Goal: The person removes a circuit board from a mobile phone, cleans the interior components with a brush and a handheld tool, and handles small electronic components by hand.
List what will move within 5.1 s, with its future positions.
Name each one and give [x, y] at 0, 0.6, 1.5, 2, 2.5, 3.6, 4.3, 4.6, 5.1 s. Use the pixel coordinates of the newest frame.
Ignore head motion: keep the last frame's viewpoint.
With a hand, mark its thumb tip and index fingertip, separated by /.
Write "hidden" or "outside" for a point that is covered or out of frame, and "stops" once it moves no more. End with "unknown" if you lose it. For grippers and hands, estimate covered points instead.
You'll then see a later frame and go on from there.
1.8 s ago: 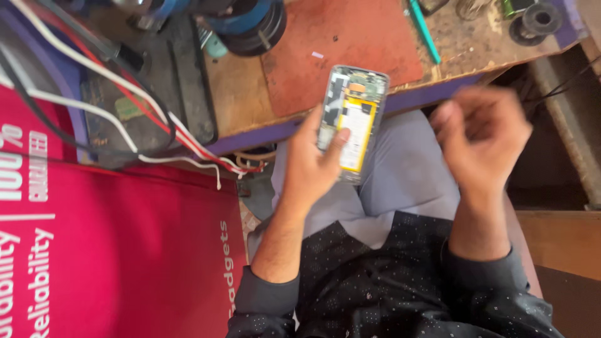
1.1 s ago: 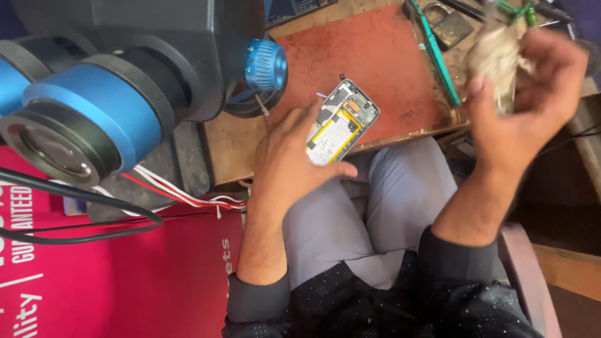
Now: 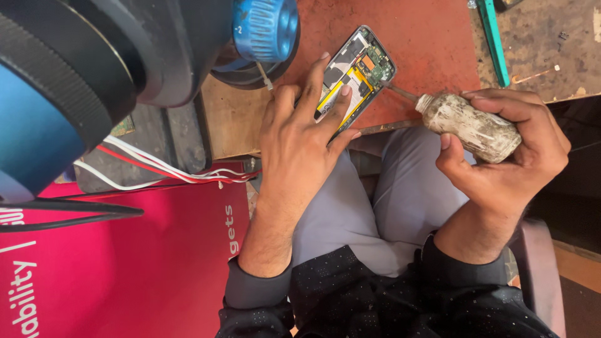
opened smartphone with yellow-edged battery: [349, 84] [352, 82] [354, 92] [353, 100] stops
dirty squeeze bottle with nozzle: [467, 125] [460, 122] [554, 88] outside [574, 49] stops
green toothbrush: [491, 28] [491, 28] [491, 28] [491, 28] [496, 18] [395, 122] [398, 124] [391, 113] [396, 134]
left hand: [354, 137]/[346, 91] [356, 137]/[347, 91] [360, 137]/[354, 92] [360, 140]/[355, 100] [358, 137]/[359, 104] stops
right hand: [443, 131]/[482, 107] [437, 128]/[474, 105] [536, 103]/[587, 89] [584, 51]/outside [497, 49]/[506, 32] [394, 165]/[392, 123] [398, 169]/[395, 126] [392, 159]/[393, 116] [396, 181]/[397, 136]

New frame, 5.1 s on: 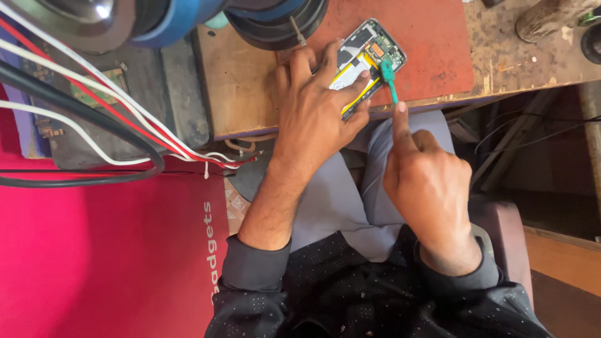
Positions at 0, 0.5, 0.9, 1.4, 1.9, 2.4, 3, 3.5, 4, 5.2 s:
opened smartphone with yellow-edged battery: [360, 71] [361, 72] [361, 70] [362, 71] [363, 69] [358, 66] [361, 71] [360, 70] [358, 71] [382, 67]
green toothbrush: [397, 105] [398, 102] [398, 96] [390, 101] [398, 92] [405, 89] [398, 98] [390, 87] [396, 102] [452, 105]
left hand: [364, 107]/[366, 77] [366, 104]/[369, 75] [364, 104]/[367, 75] [366, 104]/[368, 75] [367, 104]/[369, 74] [366, 108]/[368, 74] [367, 108]/[368, 72] [368, 106]/[372, 74] [367, 104]/[368, 76] [383, 104]/[375, 44]
right hand: [397, 150]/[399, 106] [398, 143]/[400, 100] [395, 142]/[401, 97] [380, 145]/[393, 101] [389, 144]/[402, 100] [395, 141]/[408, 94] [396, 143]/[401, 98] [388, 136]/[397, 90] [398, 145]/[398, 103] [427, 128]/[459, 97]

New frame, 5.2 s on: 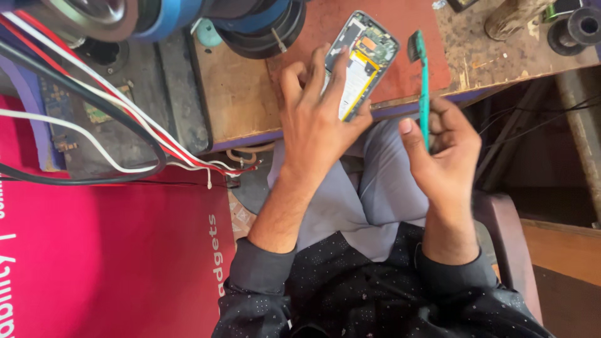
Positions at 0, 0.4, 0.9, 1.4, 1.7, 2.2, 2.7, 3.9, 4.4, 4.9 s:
opened smartphone with yellow-edged battery: [356, 69] [403, 91] [413, 149] [419, 187] [419, 190] [398, 177] [391, 161] [330, 74] stops
dirty squeeze bottle with nozzle: [511, 16] [511, 16] [511, 16] [511, 16] [511, 16] [511, 16] [511, 16] hidden [444, 135] [441, 140]
green toothbrush: [424, 99] [460, 94] [503, 113] [541, 166] [541, 170] [495, 147] [480, 143] [494, 33] stops
left hand: [362, 103]/[346, 50] [421, 127]/[358, 51] [416, 145]/[398, 89] [431, 176]/[427, 155] [431, 180]/[423, 158] [413, 146]/[409, 136] [396, 125]/[394, 117] [294, 66]/[291, 50] [301, 67]/[294, 50] [305, 71]/[295, 51]
right hand: [403, 121]/[429, 90] [424, 121]/[427, 112] [441, 145]/[443, 130] [448, 191]/[446, 175] [448, 195]/[448, 173] [431, 177]/[426, 158] [427, 178]/[420, 156] [501, 41]/[517, 11] [432, 142]/[465, 115] [429, 146]/[456, 126]

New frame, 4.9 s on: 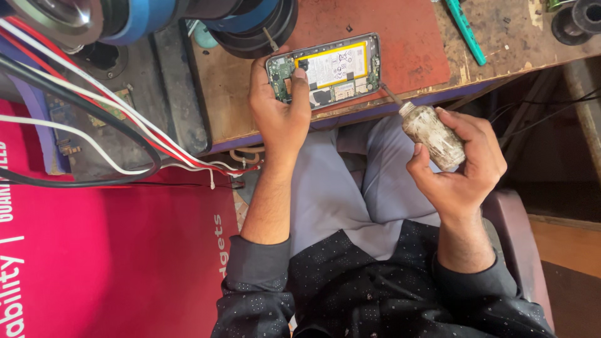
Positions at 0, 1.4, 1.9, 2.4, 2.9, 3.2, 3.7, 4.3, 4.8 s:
opened smartphone with yellow-edged battery: [324, 72] [326, 72] [325, 72] [323, 72] [320, 74] [324, 74] [337, 80] stops
dirty squeeze bottle with nozzle: [433, 135] [439, 134] [433, 133] [461, 110] [515, 11] [508, 15] [492, 23] stops
green toothbrush: [464, 26] [464, 26] [464, 26] [464, 26] [464, 26] [464, 26] [441, 43] [392, 106] [386, 102]
left hand: [297, 72]/[287, 54] [298, 71]/[288, 54] [299, 71]/[289, 53] [295, 72]/[285, 52] [300, 68]/[282, 57] [338, 82]/[295, 46] [359, 117]/[319, 41] [354, 115]/[322, 50] [355, 115]/[323, 51]
right hand: [420, 141]/[445, 120] [426, 137]/[452, 119] [421, 138]/[444, 120] [454, 121]/[487, 104] [509, 17]/outside [463, 43]/[480, 23] [455, 76]/[457, 47] [413, 150]/[405, 112] [406, 144]/[399, 104]

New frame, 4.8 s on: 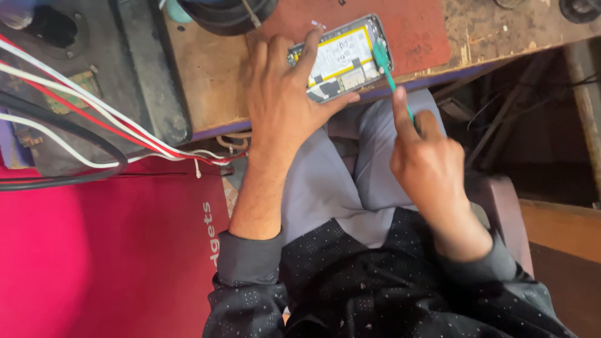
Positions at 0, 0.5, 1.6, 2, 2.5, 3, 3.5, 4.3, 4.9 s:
green toothbrush: [393, 88] [403, 96] [403, 102] [403, 103] [398, 99] [367, 113] [398, 79] [398, 99] [394, 80]
right hand: [406, 131]/[400, 88] [418, 140]/[410, 99] [419, 149]/[412, 105] [421, 149]/[412, 105] [405, 148]/[401, 102] [384, 155]/[377, 113] [412, 125]/[406, 79] [416, 143]/[409, 101] [407, 123]/[402, 78]

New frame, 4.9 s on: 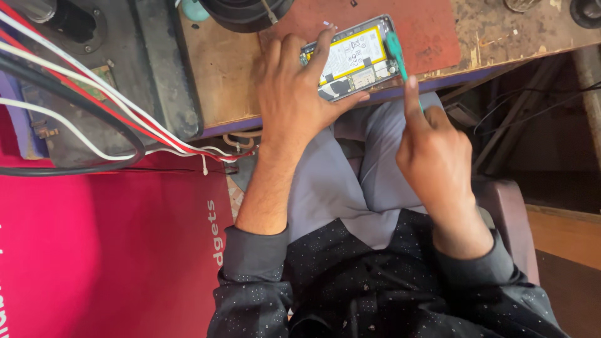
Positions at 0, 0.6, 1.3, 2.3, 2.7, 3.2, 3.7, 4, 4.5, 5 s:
opened smartphone with yellow-edged battery: [346, 61] [345, 59] [346, 62] [351, 62] [356, 74] [416, 123] [369, 69] [264, 58] hidden hidden
green toothbrush: [406, 78] [403, 61] [412, 98] [420, 101] [463, 113] [477, 108] [452, 117] [493, 121] [488, 125] outside
left hand: [361, 98]/[329, 27] [363, 99]/[331, 26] [363, 100]/[331, 29] [365, 100]/[340, 30] [365, 111]/[350, 35] [410, 162]/[435, 33] [355, 81]/[355, 54] [231, 39]/[223, 6] [283, 22]/outside [266, 27]/outside
right hand: [414, 123]/[411, 78] [413, 114]/[410, 65] [422, 142]/[418, 98] [425, 146]/[427, 102] [452, 148]/[491, 99] [454, 141]/[438, 130] [428, 144]/[423, 122] [466, 147]/[467, 124] [456, 152]/[473, 116] [479, 24]/outside

